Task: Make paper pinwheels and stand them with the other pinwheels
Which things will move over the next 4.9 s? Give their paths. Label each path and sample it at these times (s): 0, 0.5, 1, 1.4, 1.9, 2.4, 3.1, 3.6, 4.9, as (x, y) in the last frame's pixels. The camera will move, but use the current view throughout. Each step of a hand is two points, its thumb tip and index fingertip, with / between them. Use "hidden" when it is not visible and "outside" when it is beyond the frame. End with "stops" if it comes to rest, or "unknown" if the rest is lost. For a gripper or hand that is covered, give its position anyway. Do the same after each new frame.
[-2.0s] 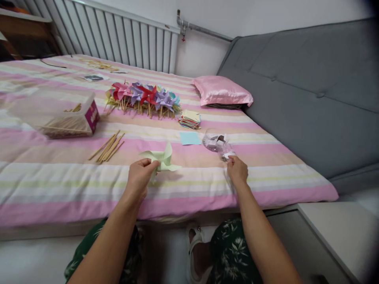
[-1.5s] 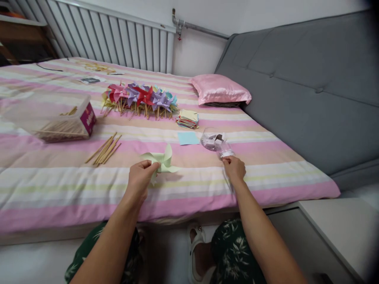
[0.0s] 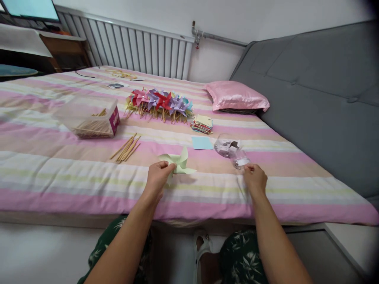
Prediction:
left hand: (177, 165)/(174, 170) (174, 166)/(173, 171) (169, 166)/(168, 170) (171, 165)/(170, 170) (172, 165)/(169, 172) (172, 165)/(169, 171) (172, 165)/(169, 172) (172, 164)/(169, 172) (179, 163)/(176, 170)
right hand: (246, 168)/(244, 167) (198, 169)/(196, 170) (191, 173)/(189, 168) (191, 173)/(189, 170) (191, 171)/(188, 169) (192, 169)/(189, 169) (195, 169)/(190, 168) (193, 170)/(190, 171) (184, 168)/(182, 168)

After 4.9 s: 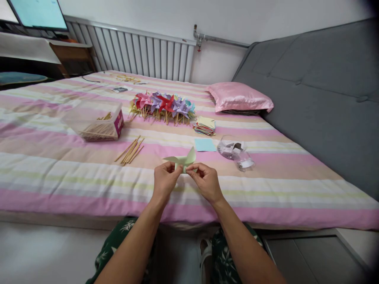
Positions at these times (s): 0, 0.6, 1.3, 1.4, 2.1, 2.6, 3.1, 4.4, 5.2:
light green paper pinwheel: (184, 163) (185, 163) (185, 164) (186, 164) (187, 164) (188, 164) (189, 165) (191, 163) (193, 165)
left hand: (183, 165)/(180, 172) (186, 167)/(180, 174) (187, 167)/(175, 175) (187, 167)/(175, 175) (188, 168)/(176, 177) (189, 168)/(183, 175) (188, 169)/(184, 176) (191, 167)/(186, 174) (195, 171)/(190, 172)
right hand: (188, 171)/(186, 170) (189, 168)/(186, 167) (188, 169)/(188, 167) (189, 169)/(188, 167) (191, 168)/(198, 165) (189, 169)/(187, 166) stops

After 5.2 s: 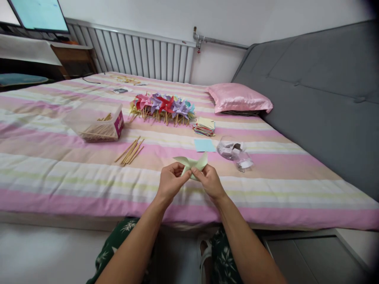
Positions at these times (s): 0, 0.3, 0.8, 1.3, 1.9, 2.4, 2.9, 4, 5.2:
light green paper pinwheel: (192, 165) (191, 165) (197, 165) (197, 170) (198, 169) (199, 169) (198, 169) (197, 172) (194, 172)
thin wooden stick: hidden hidden hidden hidden (136, 155) (143, 159) (146, 168) (143, 157) (119, 141)
left hand: (194, 171)/(189, 172) (193, 170)/(188, 172) (169, 159)/(167, 160) (140, 162)/(136, 158) (140, 161)/(135, 157) (141, 160)/(139, 160) (146, 163)/(146, 160) (143, 158)/(142, 157) (117, 154)/(119, 156)
right hand: (191, 167)/(189, 166) (192, 169)/(191, 165) (196, 167)/(195, 166) (197, 171)/(196, 169) (198, 171)/(197, 169) (199, 171)/(197, 169) (197, 170)/(196, 169) (196, 175)/(195, 171) (192, 174)/(192, 172)

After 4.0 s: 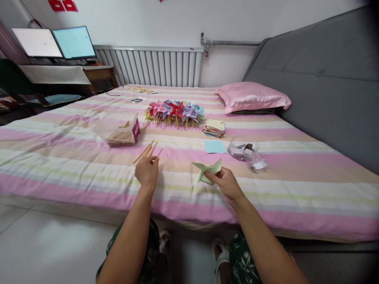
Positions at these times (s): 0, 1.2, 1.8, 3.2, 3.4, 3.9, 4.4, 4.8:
light green paper pinwheel: (206, 170) (203, 170) (213, 167) (206, 170) stops
thin wooden stick: (156, 158) (137, 144) (196, 159) (194, 165) stops
left hand: (157, 158)/(156, 158) (135, 155)/(137, 157) (186, 168)/(185, 172) (178, 165)/(179, 168) stops
right hand: (205, 173)/(204, 170) (201, 172)/(201, 171) (211, 167)/(210, 165) (213, 171)/(210, 170) stops

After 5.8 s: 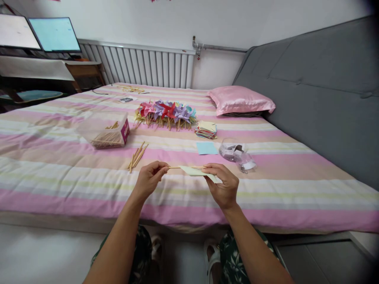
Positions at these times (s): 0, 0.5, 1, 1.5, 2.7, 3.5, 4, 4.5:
light green paper pinwheel: (198, 172) (199, 171) (202, 171) (206, 165) (199, 150) (201, 152) (204, 149) (206, 152)
left hand: (170, 168)/(169, 170) (170, 169)/(169, 171) (172, 170)/(171, 173) (177, 177)/(178, 181) (183, 177)/(183, 180) (184, 177)/(183, 180) (187, 178)/(183, 181) (189, 181)/(185, 183)
right hand: (207, 175)/(202, 171) (208, 173)/(203, 171) (208, 171)/(213, 170) (208, 168)/(218, 155) (220, 163)/(221, 155) (220, 163)/(217, 160) (205, 170)/(205, 159) (206, 169)/(217, 154)

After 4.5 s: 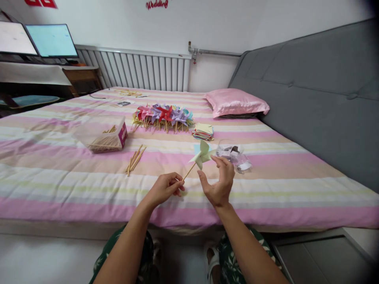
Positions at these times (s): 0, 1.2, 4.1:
light green paper pinwheel: (203, 154) (190, 142) (146, 115)
thin wooden stick: (189, 172) (189, 163) (146, 130)
left hand: (186, 182)/(183, 185) (192, 175)/(190, 177) unknown
right hand: (202, 170)/(212, 156) (187, 173)/(187, 173) (215, 169)/(217, 157)

